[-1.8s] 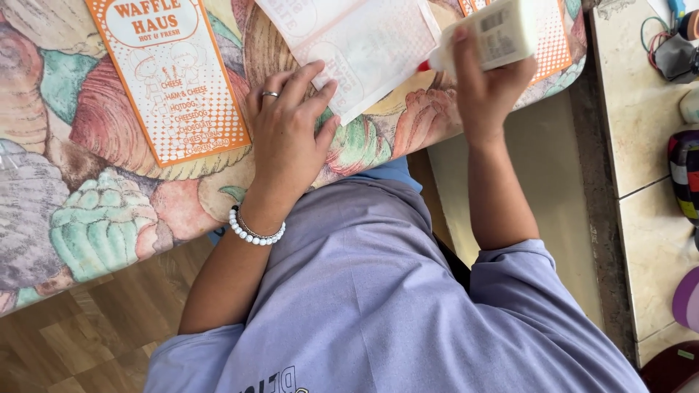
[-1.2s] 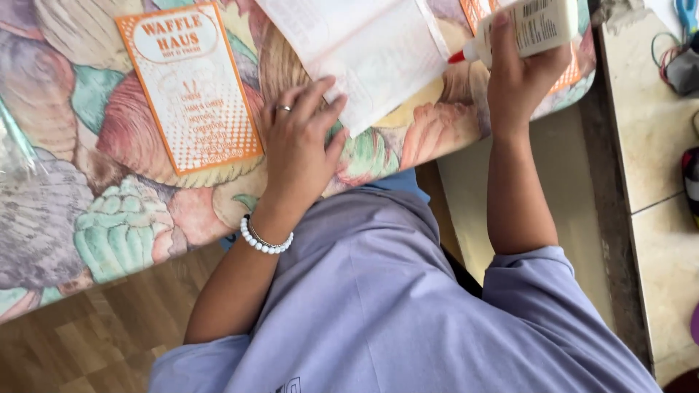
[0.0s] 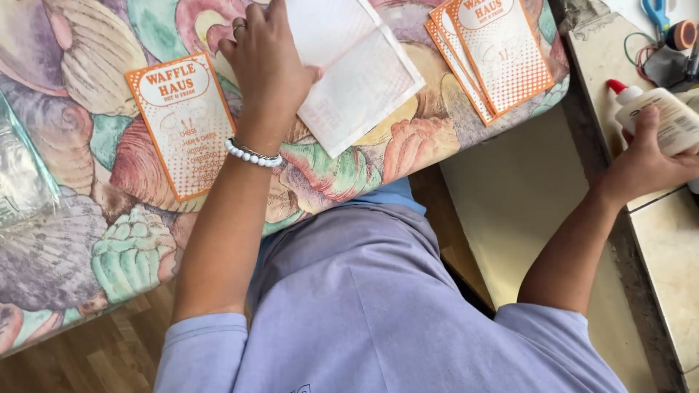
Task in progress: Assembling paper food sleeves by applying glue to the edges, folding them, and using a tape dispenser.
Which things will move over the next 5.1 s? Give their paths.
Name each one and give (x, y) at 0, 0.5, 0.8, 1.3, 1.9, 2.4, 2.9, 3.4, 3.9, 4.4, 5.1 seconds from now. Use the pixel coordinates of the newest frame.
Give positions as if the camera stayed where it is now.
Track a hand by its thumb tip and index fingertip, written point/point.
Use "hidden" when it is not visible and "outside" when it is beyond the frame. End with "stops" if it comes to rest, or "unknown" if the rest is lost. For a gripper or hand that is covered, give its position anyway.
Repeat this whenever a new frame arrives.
orange and white paper sleeve: (341, 63) (371, 81) (369, 87) (404, 99) (373, 137) (364, 152) (343, 174) (331, 191) (347, 164) (355, 141) (369, 130)
left hand: (316, 74)/outside (363, 73)/(335, 34) (352, 89)/(339, 30) (377, 124)/(372, 112) (343, 131)/(338, 122) (326, 157)/(326, 147) (323, 169)/(326, 161) (344, 203)/(328, 156) (320, 160)/(318, 149) (289, 142)/(288, 136) (295, 129)/(297, 125)
right hand: (654, 107)/(674, 121) outside outside (449, 103)/(530, 29) (388, 128)/(470, 46) (388, 141)/(453, 70) (355, 146)/(353, 148) (356, 165)/(372, 96) (389, 137)/(412, 72) (414, 115)/(443, 70) (442, 91)/(489, 46)

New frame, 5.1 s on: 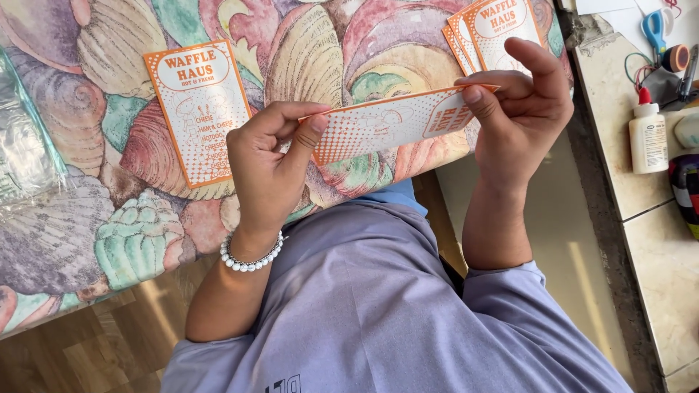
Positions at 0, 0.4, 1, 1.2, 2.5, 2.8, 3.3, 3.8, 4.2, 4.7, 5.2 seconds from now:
orange and white paper sleeve: (393, 122) (393, 124) (363, 121) (367, 117) (505, 60) hidden hidden hidden hidden hidden hidden
stack of orange and white paper sleeves: (497, 38) (497, 38) (497, 38) (497, 38) (500, 63) (499, 62) (509, 54) (520, 33) (514, 36) (498, 41) (492, 42)
left hand: (324, 116)/(324, 113) (322, 108)/(326, 104) (357, 146)/(342, 98) (357, 145)/(340, 97) (467, 88)/(441, 61) (498, 43)/(456, 15) (478, 37)/outside (486, 58)/(489, 38) (477, 59)/(477, 54) (386, 84)/(360, 28) (216, 178)/(172, 135)
right hand: (465, 89)/(513, 48) (462, 82)/(504, 47) (359, 115)/(361, 76) (380, 112)/(382, 74) (529, 56)/(575, 2) (510, 45)/(547, 10) (515, 42)/outside (512, 59)/(544, 24) (499, 61)/(525, 29) (514, 58)/(526, 19) (308, 144)/(321, 90)

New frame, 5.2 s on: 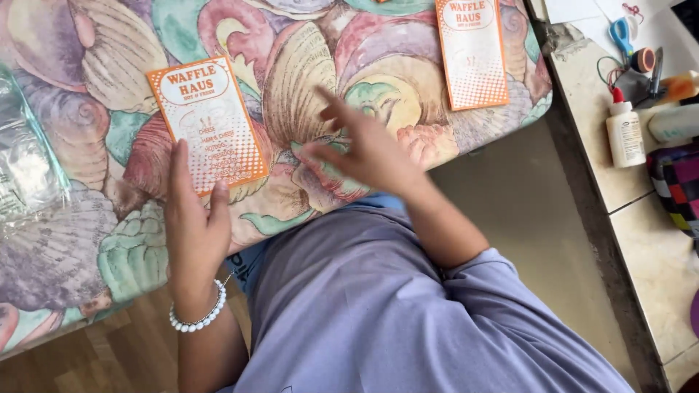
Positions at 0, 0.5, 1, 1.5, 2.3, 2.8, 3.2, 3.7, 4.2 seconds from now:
white glue bottle with red cap: (625, 133) (625, 133) (625, 133) (625, 133) (625, 133) (625, 133) (628, 129) (663, 139) (581, 64)
orange and white paper sleeve: (210, 124) (223, 104) (307, 42) (338, 44) (328, 65) (341, 63) stops
left hand: (219, 182)/(176, 140) (252, 178)/(192, 136) (318, 73)/(298, 46) (332, 72)/(328, 61) (299, 89)/(268, 35) (304, 98)/(280, 18) (352, 105)/(368, 66) (333, 109)/(339, 77) (311, 121)/(317, 78)
right hand: (307, 147)/(318, 95) (264, 146)/(265, 81) (327, 106)/(342, 95) (341, 109)/(353, 99) (402, 45)/(406, 38) (563, 77)/(588, 60) (616, 144)/(658, 130) (653, 156)/(657, 153) (606, 61)/(594, 48)

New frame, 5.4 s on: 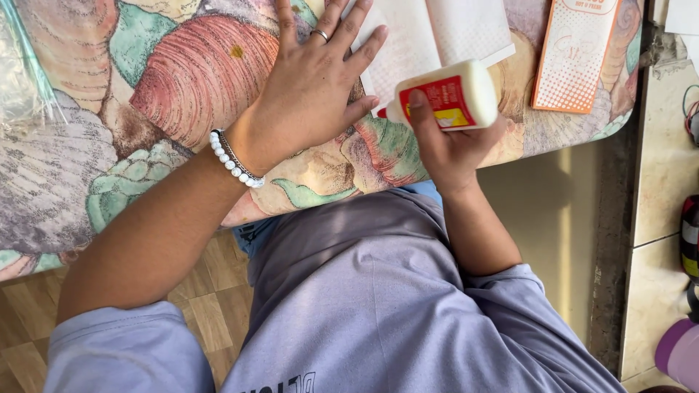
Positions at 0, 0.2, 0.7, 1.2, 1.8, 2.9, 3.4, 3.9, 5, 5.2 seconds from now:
white glue bottle with red cap: (442, 99) (462, 90) (437, 99) (457, 98) (476, 90) (556, 72) (662, 95) (614, 102) (444, 120) (447, 118)
orange and white paper sleeve: (426, 38) (428, 36) (428, 41) (430, 38) (430, 40) (430, 47) (404, 34) (397, 35) (395, 55) (393, 58)
left hand: (381, 101)/(385, 27) (381, 100)/(385, 27) (381, 100)/(384, 27) (381, 100)/(385, 28) (383, 98)/(384, 28) (379, 102)/(381, 30) (374, 89)/(384, 45) (399, 103)/(417, 82) (367, 132)/(390, 86) (365, 134)/(389, 86)
right hand: (418, 94)/(443, 110) (441, 79)/(455, 94) (422, 89)/(433, 95) (438, 82)/(447, 93) (458, 74)/(461, 95) (534, 58)/(533, 77) (646, 81)/(618, 96) (547, 85)/(539, 103) (417, 118)/(433, 119) (424, 117)/(457, 115)

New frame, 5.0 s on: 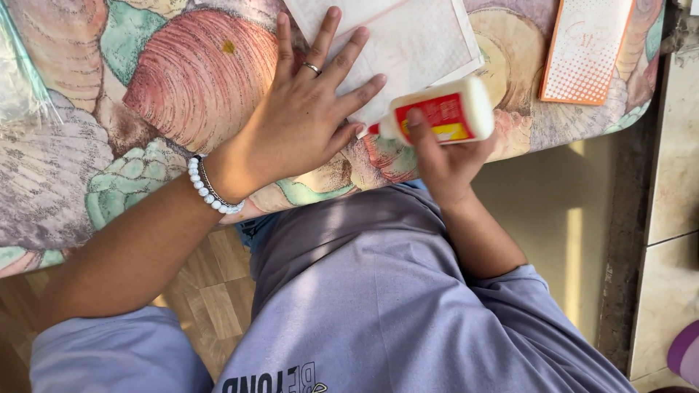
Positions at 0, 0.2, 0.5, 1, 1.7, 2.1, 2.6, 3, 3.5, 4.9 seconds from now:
white glue bottle with red cap: (439, 115) (446, 113) (469, 102) (535, 71) (570, 52) (570, 50) (698, 89) (678, 117) (655, 111) (666, 105)
orange and white paper sleeve: (391, 46) (389, 49) (390, 48) (391, 50) (386, 48) (388, 51) (387, 33) (418, 17) (431, 53) outside
left hand: (364, 127)/(386, 79) (362, 129)/(386, 79) (363, 127)/(388, 79) (362, 125)/(385, 78) (361, 126)/(385, 78) (361, 123)/(385, 79) outside outside outside outside
right hand: (415, 112)/(432, 113) (423, 110)/(458, 108) (444, 99)/(473, 100) (514, 62)/(528, 75) (549, 41)/(567, 45) (552, 35)/(558, 49) outside/(686, 78) (688, 104)/outside (648, 116)/(693, 120) outside

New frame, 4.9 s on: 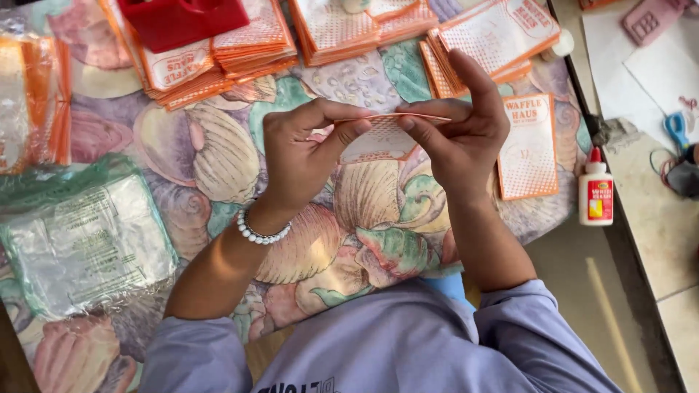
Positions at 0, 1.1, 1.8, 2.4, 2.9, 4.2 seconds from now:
orange and white paper sleeve: (382, 136) (391, 148) (365, 165) (333, 189) (361, 188) (339, 166)
left hand: (369, 122)/(364, 112) (381, 135)/(379, 132) (346, 152)/(340, 147) (314, 202)/(288, 147) (295, 193)/(290, 182) (321, 203)/(312, 158)
right hand: (402, 119)/(455, 56) (440, 109)/(436, 114) (369, 139)/(398, 77) (374, 167)/(364, 116) (418, 153)/(451, 96) (336, 159)/(328, 129)

